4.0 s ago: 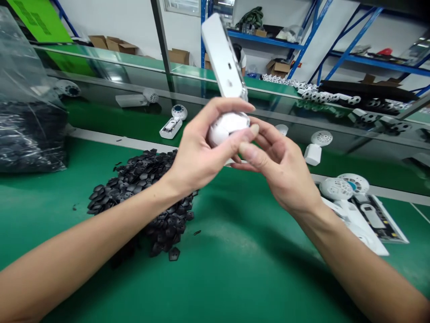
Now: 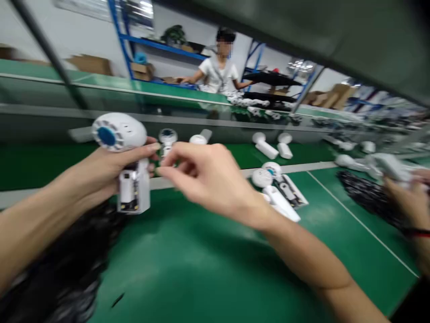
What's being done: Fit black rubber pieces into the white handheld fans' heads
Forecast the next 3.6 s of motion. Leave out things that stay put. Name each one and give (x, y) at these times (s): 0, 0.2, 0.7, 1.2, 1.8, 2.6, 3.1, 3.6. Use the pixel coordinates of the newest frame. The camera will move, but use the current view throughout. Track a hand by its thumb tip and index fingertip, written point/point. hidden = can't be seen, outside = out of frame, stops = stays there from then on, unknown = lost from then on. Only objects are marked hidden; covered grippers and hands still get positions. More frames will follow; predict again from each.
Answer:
white handheld fan: hidden (74, 158) (0, 138) (10, 150) (69, 166) (136, 191) (127, 188) (140, 202)
black pentagonal rubber piece: hidden hidden hidden hidden (98, 266) (127, 229) (138, 204) (147, 186)
right hand: (154, 173)/(158, 180) (169, 186)/(169, 191) (117, 244)/(113, 238) (123, 240)/(124, 240) (110, 257)/(107, 266) (147, 220)/(132, 237) (182, 217)/(176, 225) (147, 190)/(145, 184)

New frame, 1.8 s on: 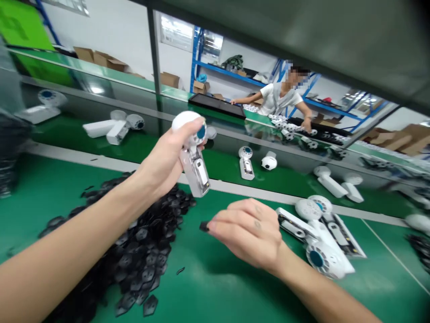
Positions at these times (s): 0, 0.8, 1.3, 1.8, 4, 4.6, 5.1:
white handheld fan: (192, 154) (221, 182) (216, 179) (226, 192) (216, 174) (202, 168) (207, 174)
black pentagonal rubber piece: (204, 227) (239, 208) (241, 194) (243, 182) (226, 169) hidden hidden
left hand: (210, 121)/(202, 129) (244, 167)/(227, 164) (236, 154)/(220, 155) (245, 161)/(233, 167) (234, 167)/(219, 155) (219, 154)/(211, 150) (226, 159)/(217, 151)
right hand: (212, 224)/(208, 229) (254, 207)/(238, 215) (232, 216)/(226, 221) (242, 185)/(243, 180) (239, 187)/(234, 184) (183, 224)/(179, 218) (219, 254)/(201, 259)

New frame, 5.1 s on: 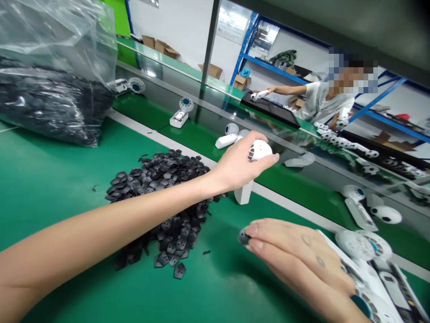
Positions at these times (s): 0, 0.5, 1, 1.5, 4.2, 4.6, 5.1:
white handheld fan: (252, 167) (260, 171) (261, 189) hidden (259, 177) (244, 139) (263, 167)
black pentagonal rubber piece: hidden (275, 169) (262, 153) hidden hidden hidden hidden
black pentagonal rubber piece: (244, 237) (291, 208) (292, 182) (270, 188) (278, 173) (259, 125) (278, 169)
black pentagonal rubber piece: hidden hidden hidden hidden hidden (223, 193) (265, 239)
left hand: (279, 157)/(268, 146) (290, 158)/(276, 153) (274, 146)/(267, 154) unknown
right hand: (261, 250)/(241, 247) (299, 207)/(292, 207) (291, 182)/(294, 187) (268, 186)/(275, 195) unknown

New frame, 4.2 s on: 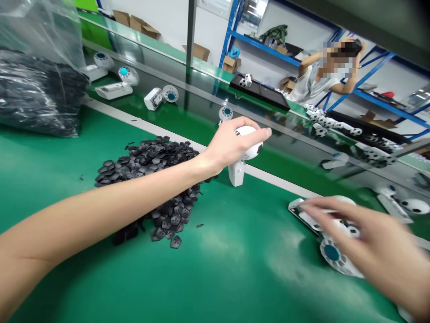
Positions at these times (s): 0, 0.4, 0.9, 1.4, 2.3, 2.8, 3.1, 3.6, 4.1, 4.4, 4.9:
white handheld fan: (242, 154) (224, 117) (243, 143) (244, 152) (273, 144) (269, 157) (268, 150) (266, 151) (263, 131) (248, 96) (234, 82)
black pentagonal rubber piece: (259, 149) (237, 101) (257, 143) (251, 152) hidden hidden hidden hidden hidden hidden hidden
black pentagonal rubber piece: hidden (213, 175) (245, 206) (277, 172) (295, 163) (285, 164) (279, 165) (269, 170) (259, 144) (252, 127) (240, 97)
left hand: (277, 132)/(261, 137) (243, 73)/(233, 88) (278, 122)/(259, 126) (270, 139)/(237, 158) (286, 147)/(273, 138) (289, 157)/(272, 152) (292, 176)/(270, 146) (285, 180)/(268, 150) (286, 139)/(264, 125) (267, 92)/(251, 87) (234, 66)/(240, 74)

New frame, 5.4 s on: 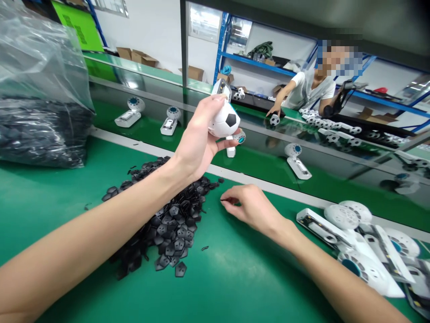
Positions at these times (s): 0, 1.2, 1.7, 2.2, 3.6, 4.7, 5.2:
white handheld fan: (222, 111) (263, 133) (253, 122) (244, 109) (277, 132) (280, 136) (283, 141)
black pentagonal rubber piece: (222, 201) (269, 170) (253, 156) (238, 144) hidden hidden hidden
black pentagonal rubber piece: hidden hidden hidden (222, 179) (269, 162) (269, 164) hidden
left hand: (226, 96)/(228, 102) (268, 161)/(269, 150) (266, 151)/(259, 144) (258, 117)/(239, 96) (268, 147)/(250, 136) (267, 147)/(253, 139) (270, 152)/(257, 141)
right hand: (226, 202)/(222, 207) (267, 166)/(268, 177) (277, 162)/(267, 160) (226, 181)/(223, 181) (282, 158)/(262, 168) (270, 166)/(265, 171) (282, 165)/(263, 173)

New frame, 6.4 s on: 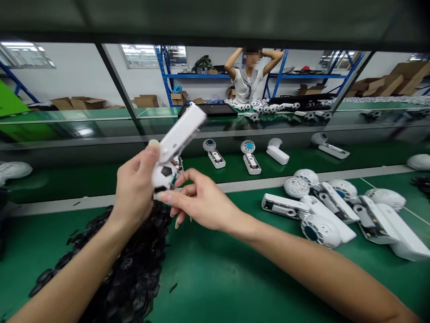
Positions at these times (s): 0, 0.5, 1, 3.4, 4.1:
white handheld fan: (177, 164) (177, 164) (171, 155) hidden (166, 199)
left hand: (156, 141)/(165, 162) (178, 153)/(170, 148) (187, 144)/(185, 146) unknown
right hand: (148, 207)/(175, 196) (234, 217)/(233, 205) (188, 213)/(184, 212) (184, 188)/(200, 192) (198, 181)/(197, 189)

